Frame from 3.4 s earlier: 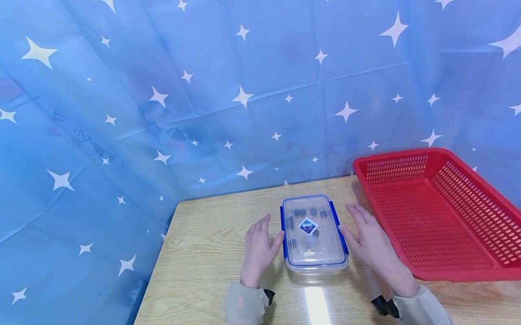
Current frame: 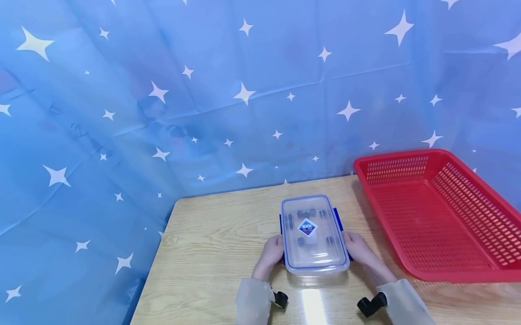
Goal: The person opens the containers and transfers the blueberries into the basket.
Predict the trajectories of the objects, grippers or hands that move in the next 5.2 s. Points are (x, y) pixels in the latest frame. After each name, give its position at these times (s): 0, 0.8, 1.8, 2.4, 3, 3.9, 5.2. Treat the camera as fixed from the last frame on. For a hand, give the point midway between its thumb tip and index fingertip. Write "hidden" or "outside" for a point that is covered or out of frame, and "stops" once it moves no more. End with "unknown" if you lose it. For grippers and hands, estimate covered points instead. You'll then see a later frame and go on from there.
clear plastic lid with blue trim: (310, 231) (312, 234) (312, 233) (307, 228) (291, 227) (257, 235) (228, 263)
left hand: (293, 241) (287, 237) (294, 235) (290, 231) (273, 231) (239, 240) (214, 267)
right hand: (348, 234) (352, 235) (344, 234) (341, 229) (322, 228) (289, 235) (256, 270)

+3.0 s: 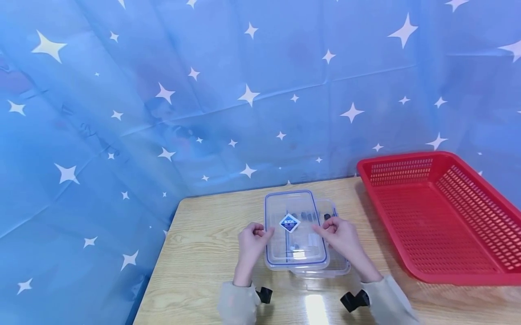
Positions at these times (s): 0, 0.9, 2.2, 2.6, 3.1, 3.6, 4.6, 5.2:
clear plastic lid with blue trim: (294, 227) (260, 234) (231, 262) stops
left hand: (275, 231) (243, 239) (217, 266) (218, 267) (216, 266) (212, 263) (256, 238) (285, 230)
right hand: (325, 229) (291, 235) (259, 269) (258, 272) (256, 268) (255, 260) (294, 235) (301, 239)

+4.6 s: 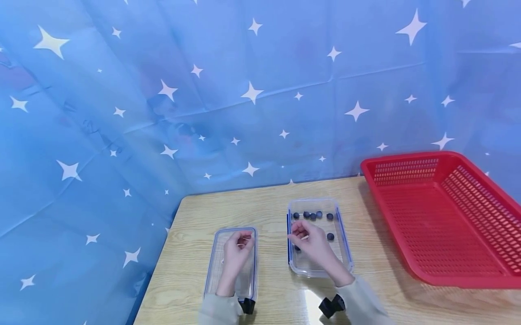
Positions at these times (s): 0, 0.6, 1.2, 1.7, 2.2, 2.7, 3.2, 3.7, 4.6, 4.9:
dark blueberry: (297, 248) (297, 248) (297, 248) (298, 248) (298, 247) (302, 242) (310, 230) (333, 212) (392, 176) (399, 171)
left hand: (259, 237) (287, 229) (297, 230) stops
right hand: (297, 235) (304, 239) (303, 243) (305, 247) (306, 251) (309, 243) (317, 228) (341, 211) (401, 175) (408, 170)

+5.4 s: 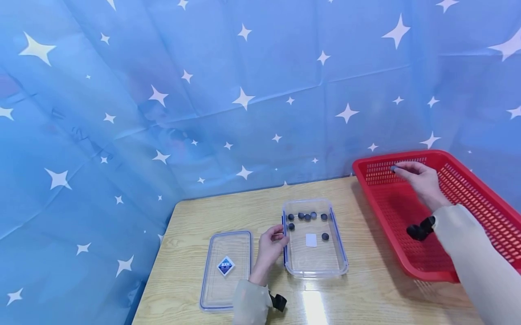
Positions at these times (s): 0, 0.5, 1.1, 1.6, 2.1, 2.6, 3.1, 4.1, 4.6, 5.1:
dark blueberry: (393, 168) (393, 177) (385, 196) hidden hidden hidden hidden hidden hidden hidden
right hand: (402, 168) (403, 175) (404, 178) (399, 165) (385, 159) (353, 166) (320, 188) (297, 208) (297, 215) (296, 221)

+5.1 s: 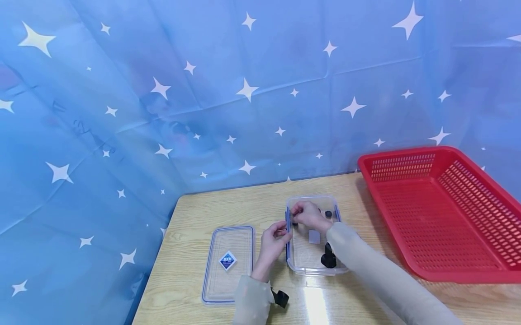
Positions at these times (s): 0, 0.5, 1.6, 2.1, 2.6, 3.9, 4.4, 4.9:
dark blueberry: (296, 223) (294, 225) (296, 203) (314, 181) (346, 166) (404, 172) (405, 178) (381, 188)
right hand: (299, 217) (300, 220) (303, 199) (323, 177) (355, 161) (416, 168) stops

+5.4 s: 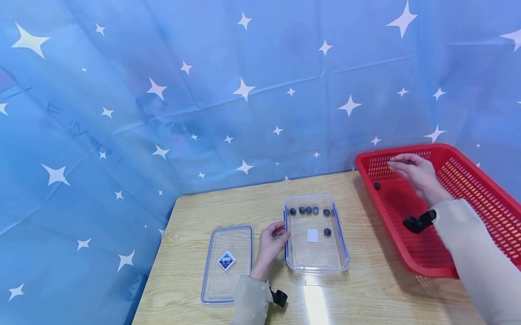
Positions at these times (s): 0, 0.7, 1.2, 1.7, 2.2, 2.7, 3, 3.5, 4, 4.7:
right hand: (401, 160) (364, 159) (332, 173) (309, 188) (301, 197) (299, 203) (299, 206) (301, 208) (301, 213) (300, 220)

